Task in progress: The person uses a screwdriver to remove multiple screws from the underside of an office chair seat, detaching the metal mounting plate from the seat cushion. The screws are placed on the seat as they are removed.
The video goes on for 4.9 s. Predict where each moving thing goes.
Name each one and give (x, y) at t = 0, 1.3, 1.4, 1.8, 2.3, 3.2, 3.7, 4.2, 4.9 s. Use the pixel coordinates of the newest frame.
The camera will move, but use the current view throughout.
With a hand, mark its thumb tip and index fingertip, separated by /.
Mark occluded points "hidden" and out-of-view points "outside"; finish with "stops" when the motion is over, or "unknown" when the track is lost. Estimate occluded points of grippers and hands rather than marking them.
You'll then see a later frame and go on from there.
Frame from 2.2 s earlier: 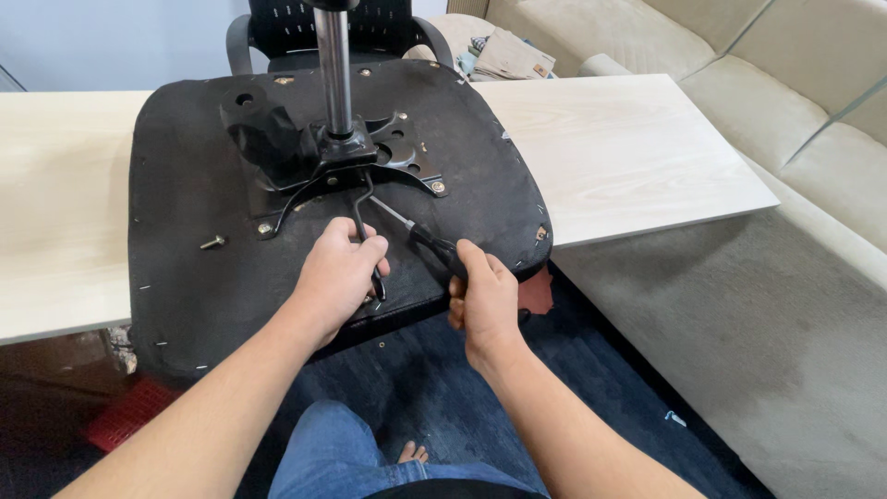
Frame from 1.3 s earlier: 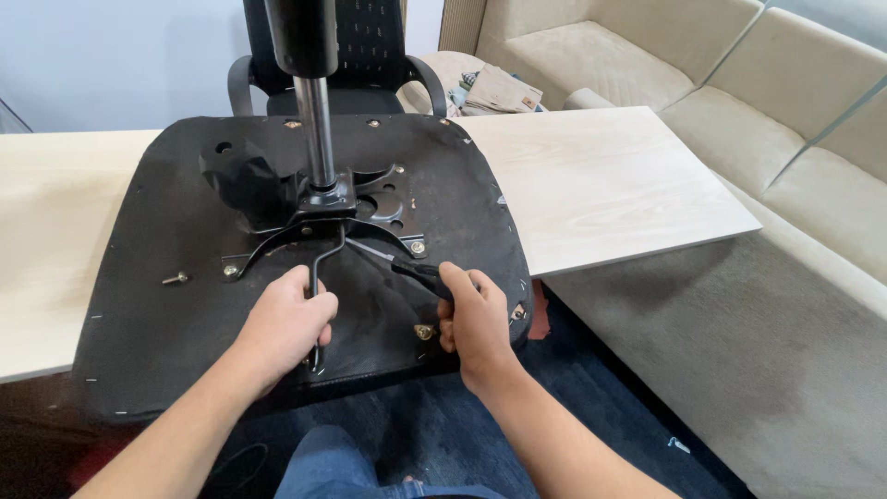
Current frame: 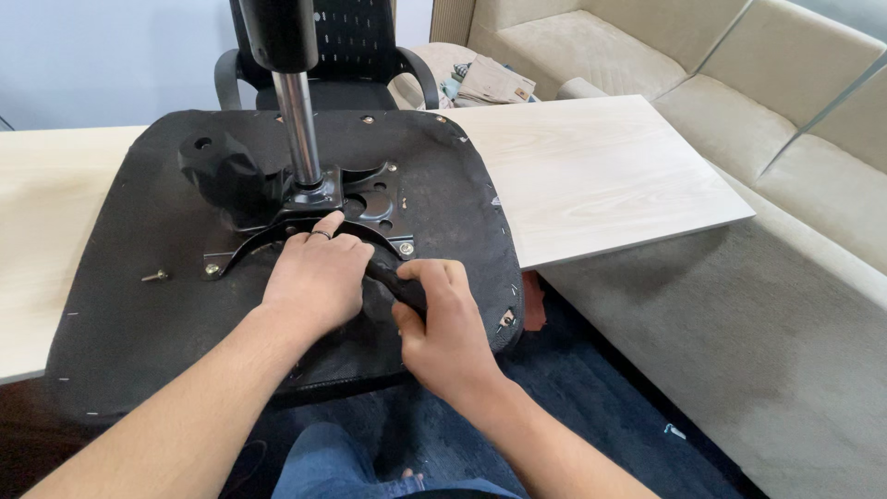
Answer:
black-handled screwdriver: (385, 274) (380, 269) (378, 268) (376, 265) (411, 248) (446, 250) (448, 252) (451, 250) (429, 246)
left hand: (347, 278)/(354, 265) (348, 276)/(350, 260) (348, 276)/(349, 260) (350, 278)/(348, 261) (322, 260)/(326, 232) (395, 271)/(404, 228) (400, 278)/(404, 232) (405, 280)/(406, 228) (307, 308)/(308, 266)
right hand: (399, 307)/(406, 271) (389, 274)/(402, 268) (381, 281)/(394, 249) (371, 282)/(395, 243) (440, 240)/(442, 250) (472, 231)/(489, 234) (469, 245)/(485, 245) (478, 236)/(492, 242) (483, 236)/(480, 245)

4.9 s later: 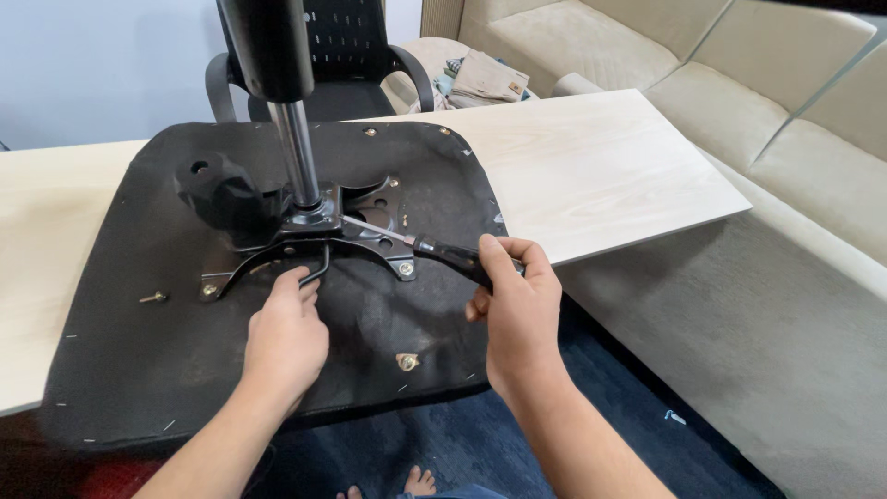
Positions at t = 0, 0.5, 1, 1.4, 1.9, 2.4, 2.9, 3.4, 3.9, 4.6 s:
black-handled screwdriver: (431, 248) (349, 272) (288, 297) (237, 307) (193, 293) (184, 274) (177, 269) (172, 268) (159, 264) (167, 267)
left hand: (307, 308)/(308, 265) (336, 265)/(316, 235) (309, 287)/(268, 245) (222, 293)/(219, 261) (221, 282)/(229, 271) (226, 282)/(230, 265) (227, 281)/(230, 266) (223, 282)/(228, 266) stops
right hand: (487, 240)/(484, 248) (407, 267)/(409, 272) (322, 301)/(338, 298) (264, 308)/(285, 299) (211, 286)/(234, 260) (203, 261)/(216, 215) (198, 253)/(204, 207) (196, 255)/(194, 208) (165, 248)/(151, 211) (149, 223)/(180, 192)

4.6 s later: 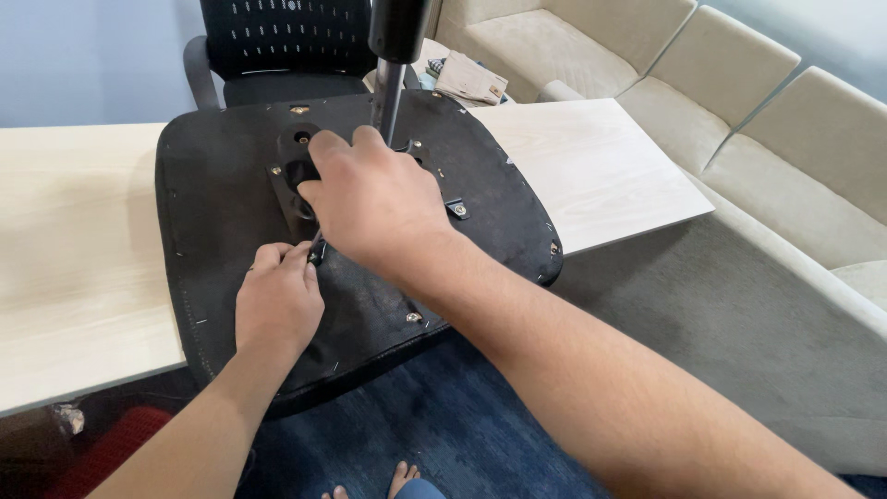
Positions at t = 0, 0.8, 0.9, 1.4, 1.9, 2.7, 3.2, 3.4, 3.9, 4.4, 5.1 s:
black-handled screwdriver: (319, 233) (362, 228) (380, 238) (464, 254) (489, 302) (447, 349) (461, 268) (460, 271) (459, 277) (450, 280) (447, 281)
small brass-colored screw: (260, 269) (260, 269) (263, 265) (169, 288) (213, 295) (275, 306) (266, 306) (265, 303) (316, 246) (398, 192) (631, 40)
left hand: (310, 263)/(308, 247) (263, 276)/(249, 242) (265, 272)/(261, 251) (186, 270)/(185, 264) (224, 314)/(220, 300) (275, 309)/(275, 292) (270, 311)/(269, 293) (268, 309)/(267, 292) (310, 248)/(309, 232) (312, 42)/(347, 50) (584, 43)/(603, 16)
right hand: (308, 192)/(332, 165) (371, 197)/(404, 188) (402, 211)/(427, 213) (480, 270)/(466, 283) (461, 323)/(470, 307) (409, 374)/(421, 369) (436, 289)/(438, 296) (435, 292)/(437, 303) (432, 295)/(434, 312) (425, 297)/(429, 317) (422, 301)/(427, 316)

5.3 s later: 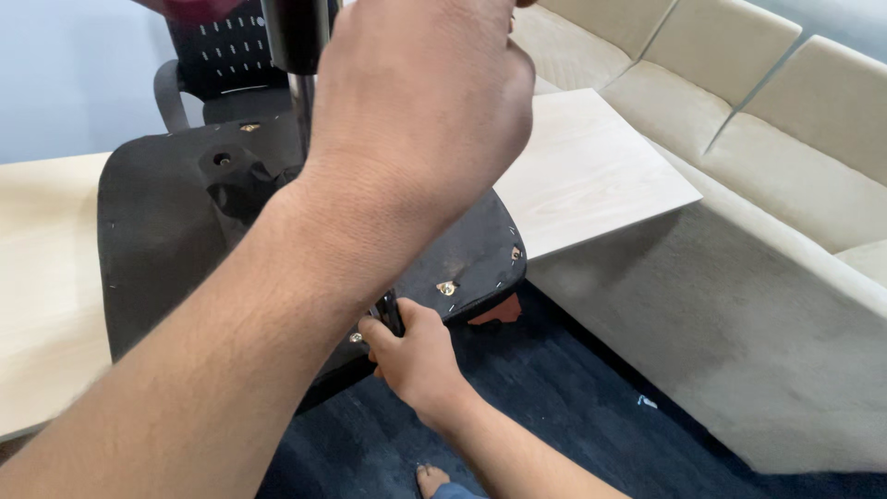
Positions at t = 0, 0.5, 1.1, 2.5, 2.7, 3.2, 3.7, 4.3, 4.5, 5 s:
black-handled screwdriver: (388, 305) (525, 229) (526, 238) (485, 283) (457, 285) (483, 273) (472, 281) (453, 295) (450, 298) (447, 300)
black office chair seat with mounting plate and gas lift: (302, 229) (316, 214) (322, 209) stops
small brass-colored screw: (449, 117) (453, 201) hidden (440, 323) (435, 321) (414, 310) (439, 325) (437, 331) (436, 333) (434, 338)
left hand: (481, 45)/(489, 48) (453, 207)/(454, 194) (392, 266)/(393, 257) (444, 327)/(436, 320) (435, 325)/(432, 313) (419, 316)/(414, 303) (439, 325)/(439, 314) (440, 328)/(438, 322) (446, 339)/(434, 327) (428, 334)/(418, 321)
right hand: (361, 319)/(372, 339) (509, 237)/(511, 249) (507, 251)/(507, 259) (466, 302)/(466, 309) (443, 307)/(444, 311) (467, 295)/(468, 295) (457, 305)/(458, 305) (447, 322)/(445, 320) (444, 323)/(445, 322) (440, 327)/(443, 321)

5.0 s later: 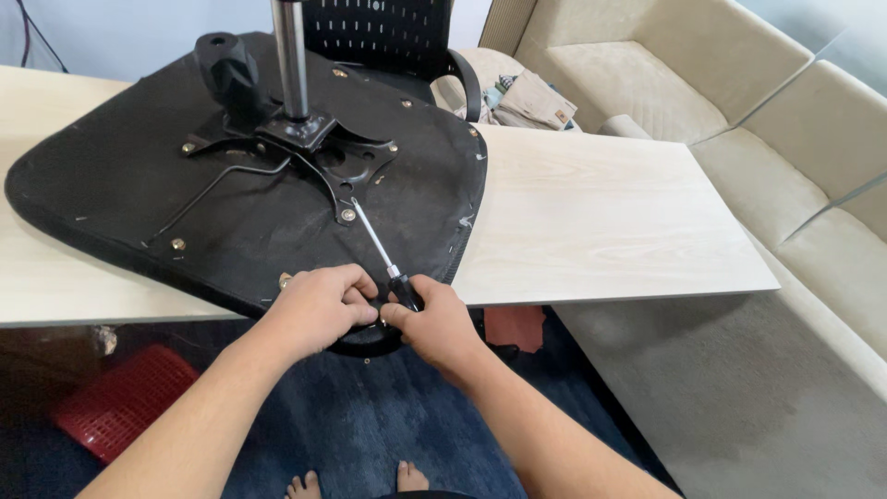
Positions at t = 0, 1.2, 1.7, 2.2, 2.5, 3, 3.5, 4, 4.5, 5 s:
black-handled screwdriver: (401, 286) (406, 262) (405, 266) (403, 262) (450, 249) (453, 244) (437, 237) (427, 244) (396, 262) (399, 280)
small brass-colored screw: (378, 320) (378, 286) (383, 292) (392, 300) (391, 299) (394, 302) (400, 293) (399, 298) (390, 299) (394, 304)
left hand: (372, 314)/(370, 299) (372, 287)/(365, 280) (374, 285)/(372, 278) (392, 311)/(390, 294) (391, 307)/(379, 278) (395, 311)/(389, 298) (393, 306)/(391, 296) (392, 309)/(389, 297) (391, 307)/(384, 301) (389, 312)/(382, 306)
right hand: (383, 310)/(392, 306) (384, 282)/(393, 278) (385, 286)/(398, 282) (401, 297)/(405, 271) (477, 269)/(481, 234) (453, 225)/(465, 176) (438, 214)/(444, 165) (425, 232)/(420, 176) (394, 225)/(383, 198) (378, 236)/(360, 204)

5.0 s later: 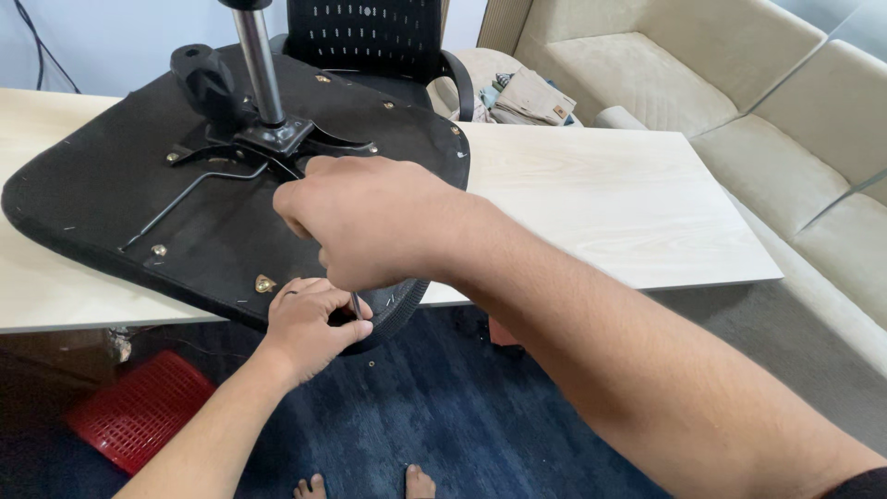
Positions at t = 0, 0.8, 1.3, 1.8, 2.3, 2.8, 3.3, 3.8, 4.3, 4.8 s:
black-handled screwdriver: (355, 299) (341, 255) (344, 261) (348, 266) (352, 266) (340, 247) (330, 277) (329, 261) (347, 307) (345, 268)
left hand: (364, 327)/(359, 320) (359, 324)/(360, 317) (364, 322)/(358, 320) (363, 327)/(357, 319) (362, 330)/(358, 324) (360, 331)/(360, 323) (365, 330)/(363, 325) (315, 258)/(324, 249) (431, 29)/outside (334, 191)/(306, 149)
right hand: (332, 257)/(314, 225) (309, 218)/(319, 192) (314, 226)/(330, 198) (318, 233)/(327, 197) (318, 240)/(333, 204) (308, 218)/(319, 184) (265, 240)/(253, 200) (291, 232)/(268, 186) (312, 230)/(311, 182) (297, 201)/(309, 163)

